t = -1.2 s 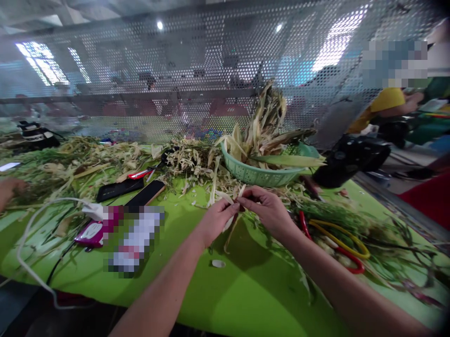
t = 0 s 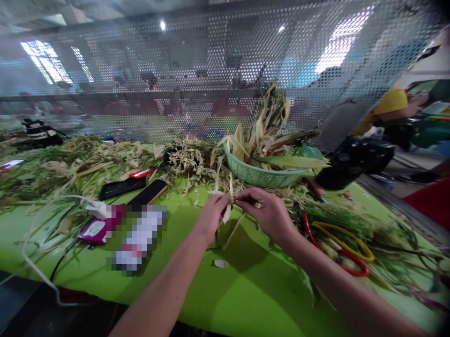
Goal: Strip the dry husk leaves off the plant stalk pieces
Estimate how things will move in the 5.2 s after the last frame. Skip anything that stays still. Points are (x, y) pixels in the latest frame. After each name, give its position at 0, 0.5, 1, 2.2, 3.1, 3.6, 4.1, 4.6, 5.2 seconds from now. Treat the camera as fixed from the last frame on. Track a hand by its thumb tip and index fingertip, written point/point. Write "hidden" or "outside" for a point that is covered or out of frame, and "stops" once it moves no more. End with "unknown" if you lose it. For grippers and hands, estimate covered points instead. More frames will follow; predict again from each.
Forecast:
pale dry husk stalk piece: (230, 200) (230, 200) (228, 202) (229, 200) (240, 203) (241, 206) (233, 200) (229, 198) (229, 198)
left hand: (232, 195)/(232, 202) (231, 195)/(229, 204) (228, 194)/(230, 200) (234, 197)/(231, 202) (249, 213)/(251, 214) (253, 218)/(255, 223) (231, 195)/(235, 199) stops
right hand: (238, 202)/(237, 201) (242, 202)/(240, 202) (242, 204)/(240, 203) (237, 207)/(240, 211) (241, 200)/(241, 202) (239, 203)/(245, 206) (240, 199)/(236, 198) (240, 201)/(240, 201) (240, 206)/(231, 202)

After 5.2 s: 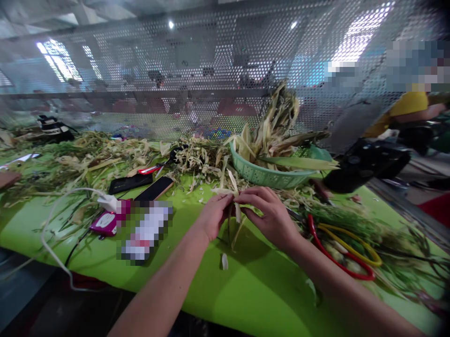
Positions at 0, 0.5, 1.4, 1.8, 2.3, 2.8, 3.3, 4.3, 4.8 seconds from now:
left hand: (236, 195)/(236, 198) (244, 199)/(239, 198) (240, 198)/(239, 203) (241, 197)/(241, 203) (234, 192)/(233, 196) (237, 193)/(237, 197) (237, 192)/(236, 189) (240, 195)/(242, 196) (246, 204)/(245, 209)
right hand: (245, 205)/(236, 201) (244, 203)/(246, 203) (243, 206)/(245, 211) (247, 202)/(247, 204) (245, 209)/(236, 203) (244, 203)/(243, 195) (251, 197)/(251, 202) (245, 203)/(247, 210) (249, 198)/(252, 201)

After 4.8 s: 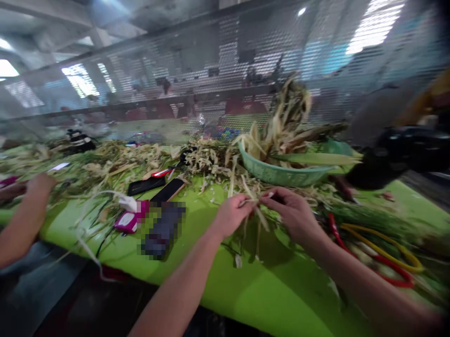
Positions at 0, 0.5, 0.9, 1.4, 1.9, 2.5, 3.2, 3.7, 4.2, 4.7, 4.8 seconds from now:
pale dry husk stalk piece: (254, 201) (251, 199) (249, 197) (235, 195) (247, 196) (252, 202) (252, 200) (245, 198) (238, 194) stops
right hand: (262, 197)/(265, 199) (185, 236)/(186, 237) (161, 249)/(159, 246) (227, 192)/(229, 188) (252, 203)/(256, 210) (261, 199)/(263, 201) (268, 194)/(271, 190) (252, 206)/(256, 205) (243, 211)/(237, 206) (238, 215)/(232, 213) (239, 214)/(233, 212)

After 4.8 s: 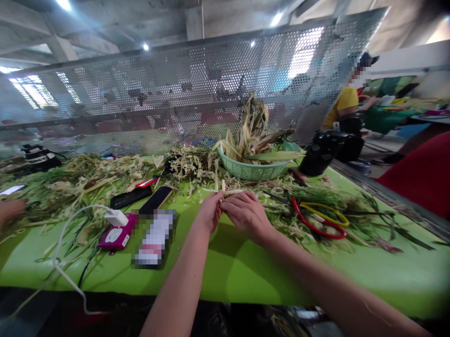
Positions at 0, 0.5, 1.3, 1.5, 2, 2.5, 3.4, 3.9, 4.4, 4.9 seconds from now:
pale dry husk stalk piece: (224, 194) (225, 193) (229, 193) (228, 193) (233, 197) (233, 192) (232, 198) (234, 195) (234, 198) (234, 191)
left hand: (227, 192)/(227, 192) (233, 194)/(232, 194) (229, 194)/(229, 196) (227, 194)/(227, 197) (239, 198)/(238, 202) (238, 195)/(237, 197) (236, 204)/(237, 206) (236, 200)/(236, 200) (242, 204)/(238, 204) (233, 195)/(234, 198)
right hand: (226, 208)/(220, 208) (235, 197)/(232, 197) (239, 197)/(235, 187) (238, 201)/(232, 195) (236, 197)/(235, 196) (238, 195)/(240, 194) (239, 199)/(235, 201) (239, 198)/(237, 198) (239, 196)/(240, 197) (239, 193)/(243, 193)

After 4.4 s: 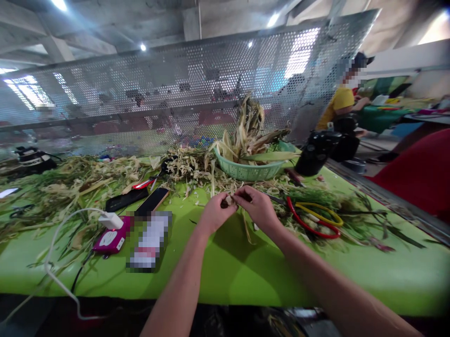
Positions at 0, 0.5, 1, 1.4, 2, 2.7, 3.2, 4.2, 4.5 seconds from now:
left hand: (237, 205)/(233, 205) (228, 195)/(229, 198) (230, 196)/(227, 201) (235, 201)/(232, 203) (236, 204)/(230, 207) (235, 207)/(229, 210) stops

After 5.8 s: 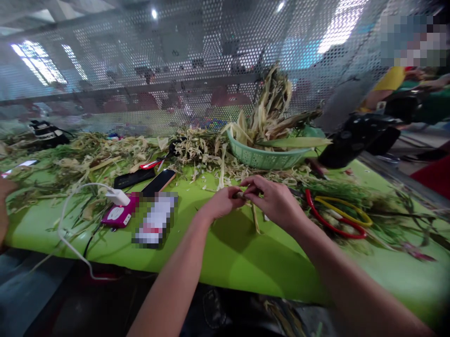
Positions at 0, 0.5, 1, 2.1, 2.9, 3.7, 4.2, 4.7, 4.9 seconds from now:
left hand: (249, 203)/(247, 200) (247, 199)/(242, 199) (246, 198)/(243, 198) (244, 191)/(241, 189) (240, 180)/(244, 186) (244, 181)/(242, 185) (249, 183)/(244, 185) (242, 181)/(239, 184) (245, 183)/(241, 186)

